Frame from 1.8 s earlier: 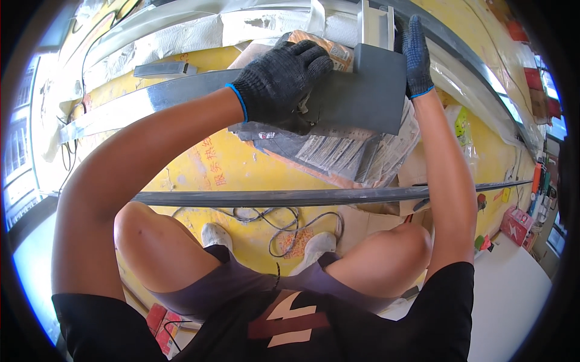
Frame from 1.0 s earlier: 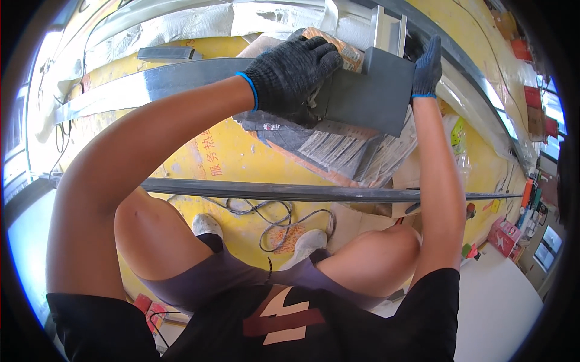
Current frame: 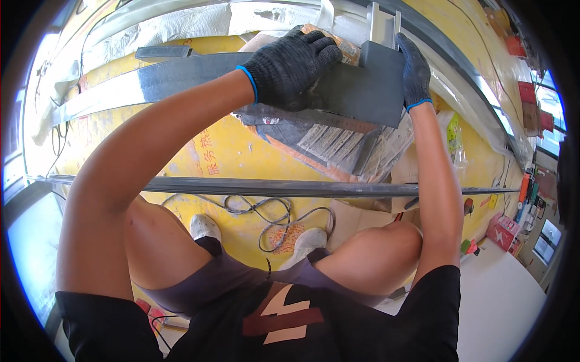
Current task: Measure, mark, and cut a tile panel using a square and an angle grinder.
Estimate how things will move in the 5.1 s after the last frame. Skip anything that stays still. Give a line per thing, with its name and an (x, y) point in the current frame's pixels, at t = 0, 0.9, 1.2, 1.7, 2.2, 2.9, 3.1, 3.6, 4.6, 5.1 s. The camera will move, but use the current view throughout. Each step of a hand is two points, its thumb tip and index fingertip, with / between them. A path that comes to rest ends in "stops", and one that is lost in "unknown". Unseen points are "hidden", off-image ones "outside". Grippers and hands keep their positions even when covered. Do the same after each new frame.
steel try square: (344, 123) (344, 123) (341, 122) (343, 120) (345, 122) (350, 125) (343, 124) (354, 150) (235, 121) (327, 15)
long dark grey metal profile: (172, 78) (180, 68) (182, 65) (182, 64) (183, 73) (182, 79) (174, 78) (177, 83) (166, 84) (166, 84)
left hand: (316, 92)/(337, 55) (325, 67)/(331, 55) (327, 66)/(332, 54) (325, 66)/(330, 53) (324, 67)/(329, 55) (320, 69)/(332, 57) (320, 66)/(330, 57) (318, 68)/(330, 57) (330, 251)/(319, 198) (279, 187)/(296, 142)
right hand: (401, 46)/(395, 35) (363, 160)/(381, 165) (359, 150)/(365, 150) (371, 157)/(367, 148) (373, 159)/(369, 150) (376, 156)/(371, 159) (376, 156)/(370, 155) (391, 173)/(389, 178) (300, 209)/(311, 190) (301, 203)/(315, 176)

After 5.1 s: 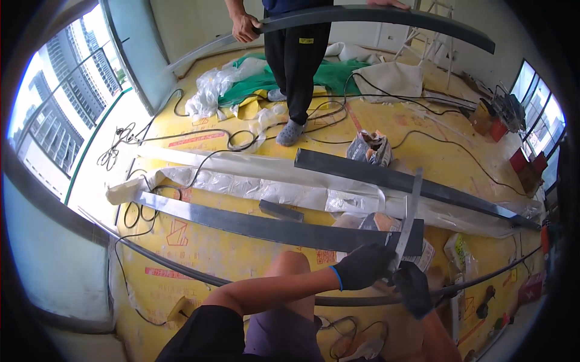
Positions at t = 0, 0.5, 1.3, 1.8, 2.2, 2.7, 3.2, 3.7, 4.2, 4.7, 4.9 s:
steel try square: (407, 228) (429, 251) (395, 209) (384, 195) (393, 202) (397, 207) (397, 208) (399, 210) (399, 212) (399, 217) (399, 218)
left hand: (388, 272)/(393, 257) (384, 284)/(394, 261) (378, 250)/(387, 248) (382, 215)/(384, 215) (388, 223)/(389, 221) (389, 227)/(390, 224) stops
right hand: (395, 276)/(396, 270) (401, 277)/(397, 276) (403, 253)/(406, 251) (405, 245)/(412, 237) (410, 245)/(424, 235) (385, 257)/(401, 261) (382, 253)/(377, 263) (381, 259)/(377, 266) stops

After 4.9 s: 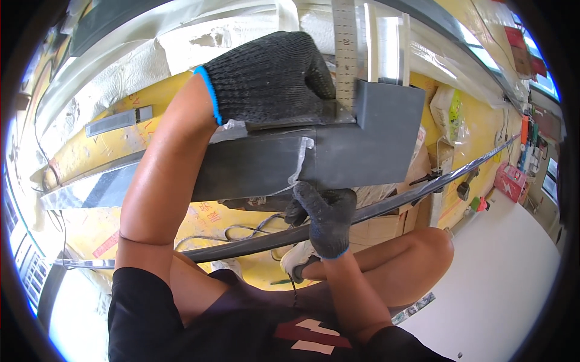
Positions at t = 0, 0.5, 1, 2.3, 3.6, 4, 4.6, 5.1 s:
steel try square: (346, 72) (342, 66) (346, 70) (344, 70) (143, 231) (240, 214) (307, 107) (331, 97)
left hand: (326, 109)/(319, 94) (320, 108)/(317, 96) (324, 108)/(322, 95) (323, 105)/(321, 92) (215, 301)/(205, 223) (153, 217)/(175, 191) (299, 77)/(287, 73) (323, 90)/(313, 84)
right hand: (299, 185)/(295, 188) (292, 186)/(289, 187) (294, 187)/(291, 187) (298, 176)/(296, 180) (333, 271)/(337, 245) (404, 108)/(354, 54) (317, 30)/(330, 29) (420, 91)/(439, 65)

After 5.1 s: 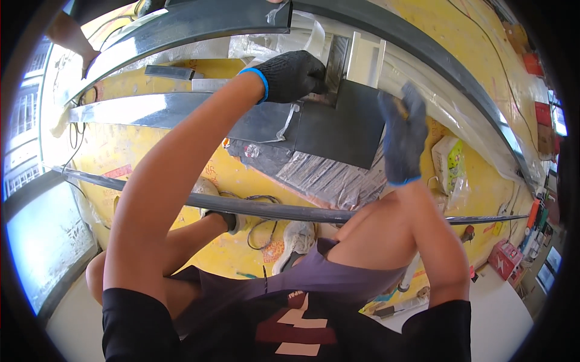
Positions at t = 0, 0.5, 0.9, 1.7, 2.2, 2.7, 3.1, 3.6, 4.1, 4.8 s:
steel try square: (328, 95) (334, 90) (336, 90) (336, 82) (336, 82) (337, 79) (336, 79) (337, 80) (339, 82) (344, 79)
grey L-shaped corner connector: (349, 127) (355, 126) (351, 124) (337, 114) (344, 121) stops
left hand: (322, 87)/(318, 84) (313, 86)/(322, 90) (322, 95)/(323, 92) (323, 94)/(324, 91) (323, 94)/(321, 87) (325, 95)/(320, 92) (324, 98)/(318, 91) (326, 99)/(321, 91) (326, 97)/(324, 91) (326, 92)/(328, 87)
right hand: (384, 91)/(412, 82) (363, 121)/(396, 104) (362, 122)/(397, 103) (325, 139)/(345, 90) (326, 144)/(327, 106) (324, 147)/(328, 106) (325, 143)/(327, 104) (323, 145)/(325, 104) (313, 148)/(321, 101) (305, 152)/(312, 101)

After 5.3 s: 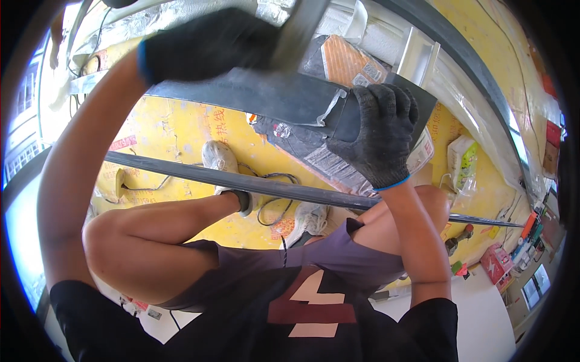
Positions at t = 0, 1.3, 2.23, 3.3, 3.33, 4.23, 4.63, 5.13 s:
steel try square: (290, 50) (225, 134) stops
long dark grey metal profile: (208, 92) (206, 81) (203, 82) (186, 84) (186, 84) (202, 83) (220, 82) (220, 83)
left hand: (251, 76)/(263, 69) (313, 125)/(350, 83) (310, 119)/(353, 83) (316, 121)/(352, 82) (316, 121)/(352, 83) (320, 128)/(345, 102) (317, 130)/(327, 122) (317, 132)/(331, 122)
right hand: (338, 137)/(357, 91) (420, 90)/(414, 74) (420, 88)/(412, 74) (421, 79)/(412, 74) (421, 79)/(412, 74) (424, 74)/(416, 70) (418, 74)/(414, 70) (426, 88)/(419, 70)

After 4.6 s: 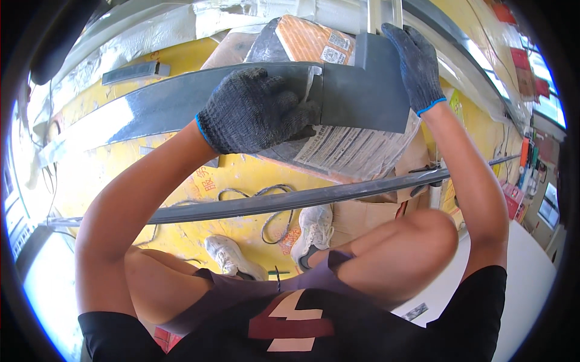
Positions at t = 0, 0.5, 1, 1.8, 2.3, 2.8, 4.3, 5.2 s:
long dark grey metal profile: (172, 102) (176, 106) (171, 104) (112, 138) (110, 131) (115, 154) (127, 140) (93, 149)
grey L-shaped corner connector: (373, 91) (375, 88) (374, 91) (369, 82) (391, 84) (395, 135) (486, 198) (484, 205)
left hand: (298, 124)/(308, 111) (299, 126)/(311, 110) (300, 126)/(311, 104) (240, 102)/(237, 37) (176, 127)/(154, 91) (178, 134)/(160, 114) (183, 140)/(223, 105) (305, 93)/(291, 90)
right hand: (388, 31)/(381, 30) (397, 46)/(384, 30) (386, 30)/(380, 30) (389, 23)/(386, 44) (448, 35)/(417, 38) (442, 112)/(432, 107) (491, 215)/(485, 204) (484, 241)/(498, 211)

